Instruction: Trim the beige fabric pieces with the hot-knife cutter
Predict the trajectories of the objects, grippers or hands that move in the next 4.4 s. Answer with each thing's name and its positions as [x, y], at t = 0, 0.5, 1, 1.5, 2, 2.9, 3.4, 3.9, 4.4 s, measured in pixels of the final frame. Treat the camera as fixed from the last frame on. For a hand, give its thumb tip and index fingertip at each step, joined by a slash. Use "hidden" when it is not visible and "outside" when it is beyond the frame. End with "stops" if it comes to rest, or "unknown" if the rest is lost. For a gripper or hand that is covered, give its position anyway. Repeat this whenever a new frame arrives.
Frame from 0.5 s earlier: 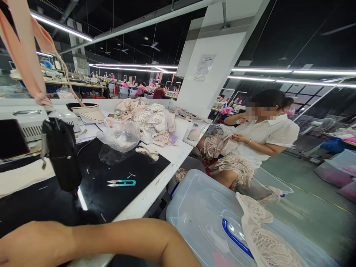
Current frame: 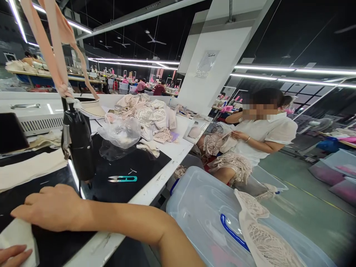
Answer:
pale beige fabric piece: [18, 239] outside [16, 235] [22, 230] [16, 233] [13, 237] [12, 236] [12, 236] [11, 240]
black hot-knife cutter: [79, 147] [79, 147] [79, 147] [78, 137] [68, 162] [56, 173] [53, 174] [51, 174] [39, 178]
right hand: [32, 208]/[23, 211] [39, 222]/[44, 221] [79, 151]/[106, 116] [59, 151]/[84, 131] [54, 179]/[73, 159] [44, 196]/[68, 165] [40, 197]/[68, 164] [40, 196]/[72, 157] [35, 197]/[66, 158]

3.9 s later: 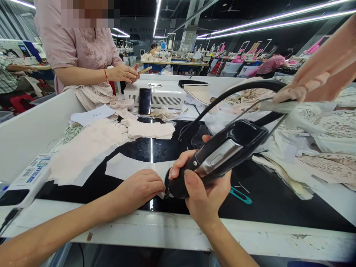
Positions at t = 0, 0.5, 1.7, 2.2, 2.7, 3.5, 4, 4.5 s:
pale beige fabric piece: [139, 168] [138, 169] [138, 169] [137, 169] [137, 169] [137, 177] [132, 177] [133, 177]
black hot-knife cutter: [216, 156] [215, 156] [219, 152] [214, 155] [213, 155] [247, 141] [241, 143] [241, 144]
left hand: [162, 189]/[164, 194] [160, 196]/[165, 196] [159, 198]/[163, 198] [159, 198]/[164, 197] [159, 199]/[164, 198] [158, 205]/[164, 205] [174, 193]/[179, 187] [174, 192]/[180, 188]
right hand: [185, 165]/[206, 141] [186, 166]/[205, 141] [187, 162]/[202, 150] [180, 161]/[203, 147] [178, 161]/[199, 148] [211, 141]/[230, 141] [209, 144]/[226, 137] [208, 146]/[226, 140]

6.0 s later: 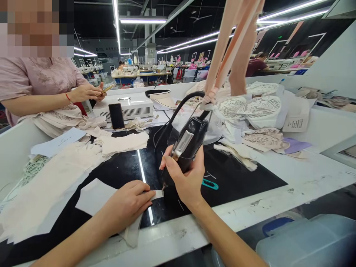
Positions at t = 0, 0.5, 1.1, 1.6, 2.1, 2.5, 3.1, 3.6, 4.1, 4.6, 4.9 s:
pale beige fabric piece: [110, 198] [112, 197] [113, 197] [113, 198] [112, 198] [112, 197] [112, 198] [116, 198] [117, 198] stops
black hot-knife cutter: [186, 145] [187, 147] [178, 144] [176, 144] [181, 145] [178, 151] [184, 152] [187, 159] [190, 163] [193, 165] [179, 152]
left hand: [151, 200]/[156, 195] [148, 200]/[151, 203] [148, 202]/[154, 201] [147, 202]/[154, 202] [147, 203]/[154, 202] [147, 204]/[154, 202] [145, 204]/[153, 201] [129, 211]/[145, 203] [131, 213]/[141, 214] [152, 229]/[150, 204] [153, 231]/[150, 205]
right hand: [164, 154]/[177, 142] [163, 155]/[178, 147] [158, 152]/[170, 147] [157, 152]/[169, 148] [162, 153]/[173, 147] [157, 160]/[168, 155] [163, 160]/[173, 154] [160, 168]/[177, 157] [161, 174]/[178, 161] [160, 178]/[180, 159] [154, 164]/[169, 153]

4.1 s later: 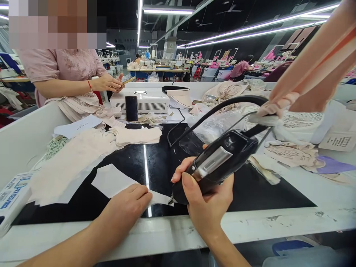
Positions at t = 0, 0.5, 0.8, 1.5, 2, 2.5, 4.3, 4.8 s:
pale beige fabric piece: [126, 185] [127, 188] [127, 188] [127, 187] [127, 186] [126, 187] [127, 183] [131, 191]
black hot-knife cutter: [214, 163] [218, 166] [203, 150] [192, 150] [182, 147] [183, 152] hidden hidden
left hand: [138, 202]/[148, 204] [156, 221]/[158, 197] [157, 222]/[158, 198] [151, 219]/[158, 200] [151, 219]/[158, 199] [145, 210]/[151, 197] [145, 211]/[146, 200] unknown
right hand: [179, 170]/[201, 159] [178, 173]/[203, 158] [173, 158]/[191, 150] [165, 157]/[178, 153] [158, 153]/[171, 150] [155, 162]/[173, 153] unknown

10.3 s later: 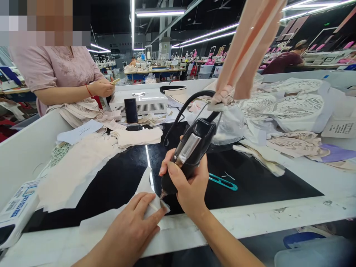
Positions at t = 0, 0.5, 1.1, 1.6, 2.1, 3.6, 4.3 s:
pale beige fabric piece: [128, 208] [136, 208] [136, 208] [136, 208] [138, 208] [135, 217] [136, 219]
black hot-knife cutter: [190, 152] [194, 155] [195, 155] [196, 155] [194, 153] [180, 146] [181, 147]
left hand: [156, 219]/[165, 208] [150, 211]/[155, 202] [151, 213]/[154, 202] [147, 210]/[154, 202] [148, 214]/[157, 202] [145, 188]/[154, 188] [139, 196]/[148, 193]
right hand: [166, 159]/[176, 152] [166, 163]/[179, 155] [165, 164]/[182, 152] [167, 164]/[181, 155] [167, 162]/[180, 153] [157, 154]/[168, 148] [156, 157]/[170, 150]

